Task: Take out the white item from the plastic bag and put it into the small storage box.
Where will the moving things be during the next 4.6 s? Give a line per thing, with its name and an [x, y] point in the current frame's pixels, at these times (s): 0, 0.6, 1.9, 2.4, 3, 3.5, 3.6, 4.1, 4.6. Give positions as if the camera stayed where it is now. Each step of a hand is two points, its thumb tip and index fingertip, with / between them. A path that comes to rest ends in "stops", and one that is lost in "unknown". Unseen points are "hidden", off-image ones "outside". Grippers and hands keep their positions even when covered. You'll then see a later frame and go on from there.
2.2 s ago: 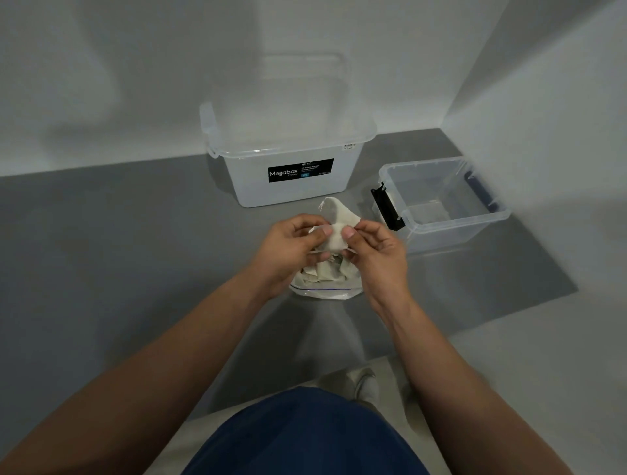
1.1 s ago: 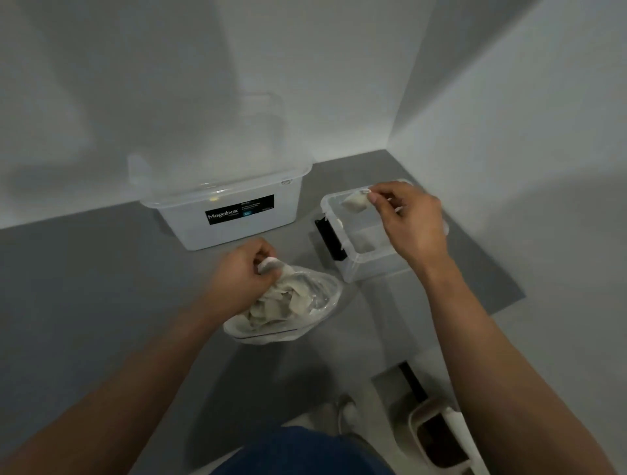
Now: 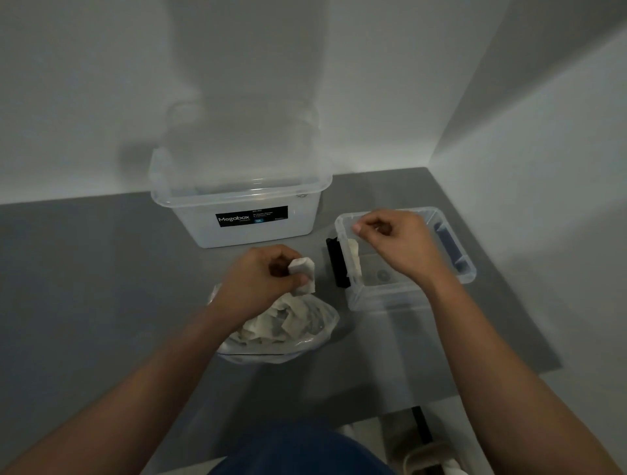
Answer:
white tea bag: [303, 274] [333, 272] [357, 276] hidden hidden hidden hidden hidden hidden
white tea bag: hidden hidden hidden hidden hidden hidden hidden [255, 324] [335, 259]
left hand: [309, 280]/[305, 265] [330, 288]/[332, 277] [376, 288]/[355, 250] [292, 275]/[285, 262] [244, 338]/[240, 333] [254, 331]/[258, 334] [252, 325]/[254, 329] [249, 326]/[249, 324] [298, 307]/[297, 290]
right hand: [356, 225]/[356, 227] [340, 268]/[337, 255] [355, 271]/[356, 271] [383, 242]/[383, 238] [294, 337]/[300, 334] [296, 337]/[294, 330] [300, 339]/[294, 325] [263, 315]/[259, 312] [350, 251]/[348, 247]

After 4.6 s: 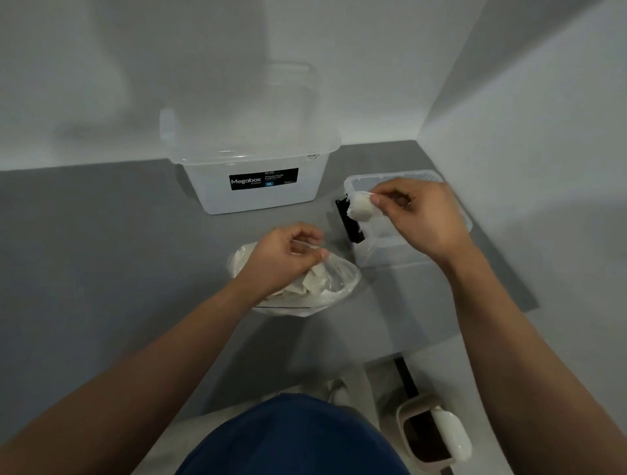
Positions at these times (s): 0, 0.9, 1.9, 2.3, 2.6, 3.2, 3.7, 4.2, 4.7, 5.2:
white tea bag: [361, 205] [369, 239] hidden hidden hidden hidden hidden hidden hidden hidden
white tea bag: hidden hidden hidden hidden hidden hidden hidden hidden [272, 237] [294, 236]
left hand: [326, 252]/[323, 238] [387, 235]/[363, 200] [293, 248]/[291, 240] [274, 310]/[273, 279] [277, 300]/[275, 283] [278, 294]/[284, 279] [282, 278]/[289, 267] [280, 276]/[276, 281] [258, 244]/[260, 239] [285, 255]/[286, 249]
right hand: [376, 196]/[372, 194] [375, 236]/[372, 236] [354, 241]/[349, 234] [308, 286]/[312, 284] [312, 283]/[314, 286] [305, 282]/[300, 277] [301, 287]/[291, 271] [321, 277]/[319, 275] [310, 270]/[308, 265] [305, 260]/[302, 253]

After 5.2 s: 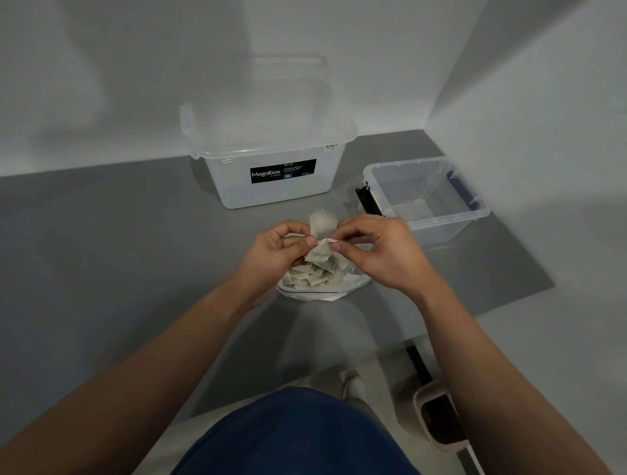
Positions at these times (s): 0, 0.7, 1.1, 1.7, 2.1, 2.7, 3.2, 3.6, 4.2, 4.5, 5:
white tea bag: [321, 252] [409, 191] [399, 193] [389, 199] [389, 196] [389, 195] [388, 194] hidden hidden hidden hidden
white tea bag: [322, 223] [347, 202] [358, 190] [361, 196] [363, 196] [412, 180] [399, 197] [391, 198] stops
left hand: [315, 242]/[316, 236] [337, 204]/[337, 204] [347, 194]/[346, 193] [348, 197]/[349, 196] [349, 198]/[350, 197] [403, 186]/[402, 182] [413, 219]/[385, 189] [413, 218]/[384, 190] [376, 206]/[365, 188] [306, 248]/[308, 246] [285, 272]/[290, 250]
right hand: [335, 246]/[333, 239] [426, 190]/[425, 186] [408, 183]/[402, 187] [394, 190]/[395, 193] [398, 187]/[393, 186] [416, 177]/[410, 175] [402, 193]/[398, 193] [393, 193]/[392, 195] [415, 173]/[416, 171] [347, 239]/[342, 237] [326, 261]/[331, 262]

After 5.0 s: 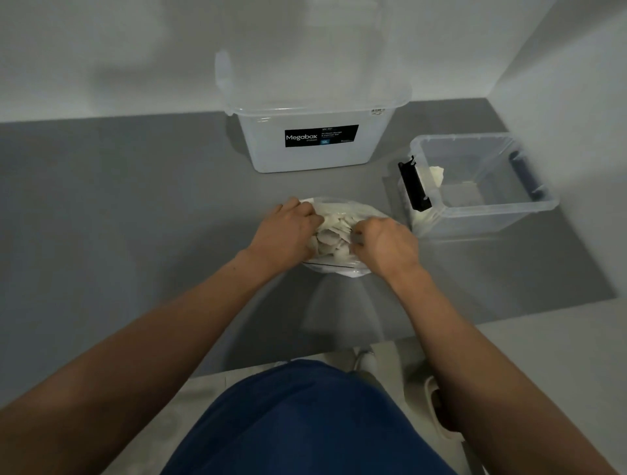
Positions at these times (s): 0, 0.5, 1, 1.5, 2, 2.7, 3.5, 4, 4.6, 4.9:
white tea bag: hidden hidden hidden [343, 196] [346, 196] [376, 194] [451, 178] [438, 184] stops
left hand: [311, 247]/[318, 223] [311, 259]/[314, 228] [321, 252]/[321, 214] [339, 220]/[335, 195] [334, 212]/[342, 202] [364, 212]/[370, 196] [446, 212]/[442, 200] [447, 203]/[440, 201] [368, 212]/[362, 203] [320, 244]/[313, 232]
right hand: [355, 240]/[360, 241] [346, 224]/[351, 228] [348, 226]/[354, 233] [359, 209]/[362, 207] [348, 213]/[348, 211] [390, 194]/[387, 180] [456, 171]/[450, 173] [441, 174]/[437, 175] [455, 164]/[453, 163] [358, 239]/[354, 242]

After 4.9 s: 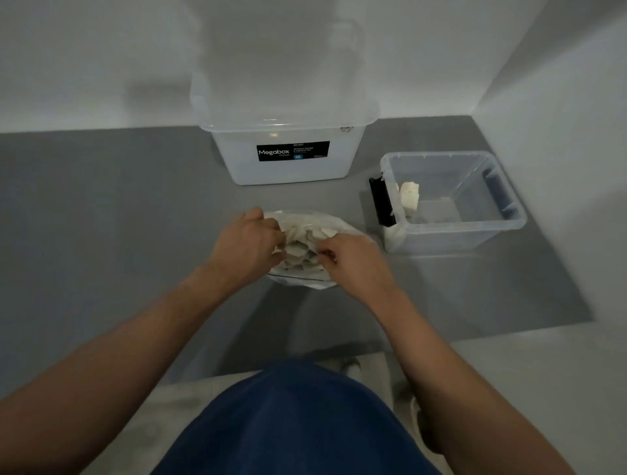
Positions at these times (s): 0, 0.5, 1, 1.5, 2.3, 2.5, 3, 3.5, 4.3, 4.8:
white tea bag: hidden hidden [303, 237] [329, 233] [409, 225] [407, 227] [411, 224] [406, 228] [416, 204] hidden
left hand: [284, 257]/[279, 245] [289, 265]/[290, 230] [293, 252]/[295, 245] [318, 249]/[320, 229] [415, 224]/[401, 192] [414, 224]/[400, 194] [416, 223]/[399, 193] [415, 225]/[399, 194] [409, 220]/[397, 191] [290, 245]/[287, 237]
right hand: [321, 254]/[319, 256] [325, 248]/[325, 252] [310, 246]/[314, 232] [341, 230]/[339, 227] [407, 221]/[403, 220] [403, 221]/[401, 220] [410, 214]/[404, 214] [402, 221]/[397, 218] [415, 195]/[412, 193] [345, 227]/[344, 221]

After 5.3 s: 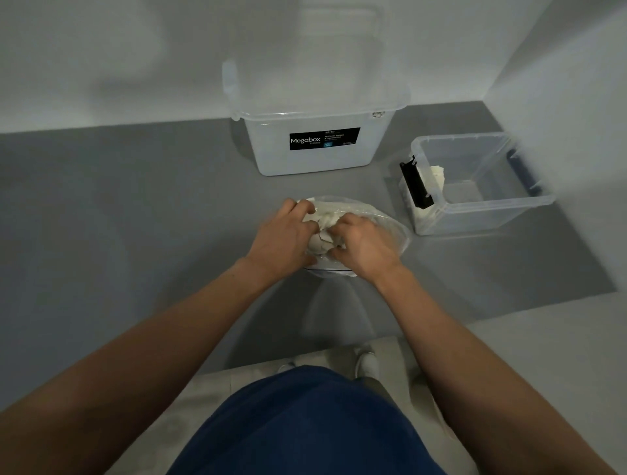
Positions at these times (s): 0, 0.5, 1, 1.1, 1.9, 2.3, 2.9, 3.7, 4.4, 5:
white tea bag: hidden [336, 236] [351, 208] [352, 206] [470, 149] [443, 182] [443, 185] [465, 176] hidden hidden
white tea bag: hidden hidden [340, 220] [340, 217] [400, 165] [402, 154] [418, 168] [473, 145] [440, 193] [462, 181]
left hand: [317, 261]/[315, 231] [325, 248]/[321, 214] [356, 228]/[364, 224] [360, 227]/[366, 219] [400, 174]/[404, 168] [406, 170]/[403, 158] [420, 186]/[418, 173] [458, 202]/[449, 189] [457, 200]/[447, 194] [402, 196]/[394, 191]
right hand: [330, 253]/[331, 238] [347, 232]/[347, 229] [360, 209]/[358, 189] [361, 208]/[362, 188] [488, 141]/[486, 138] [451, 177]/[447, 177] [453, 166]/[456, 168] [481, 142]/[477, 141] [444, 187]/[440, 185] [475, 162]/[476, 159]

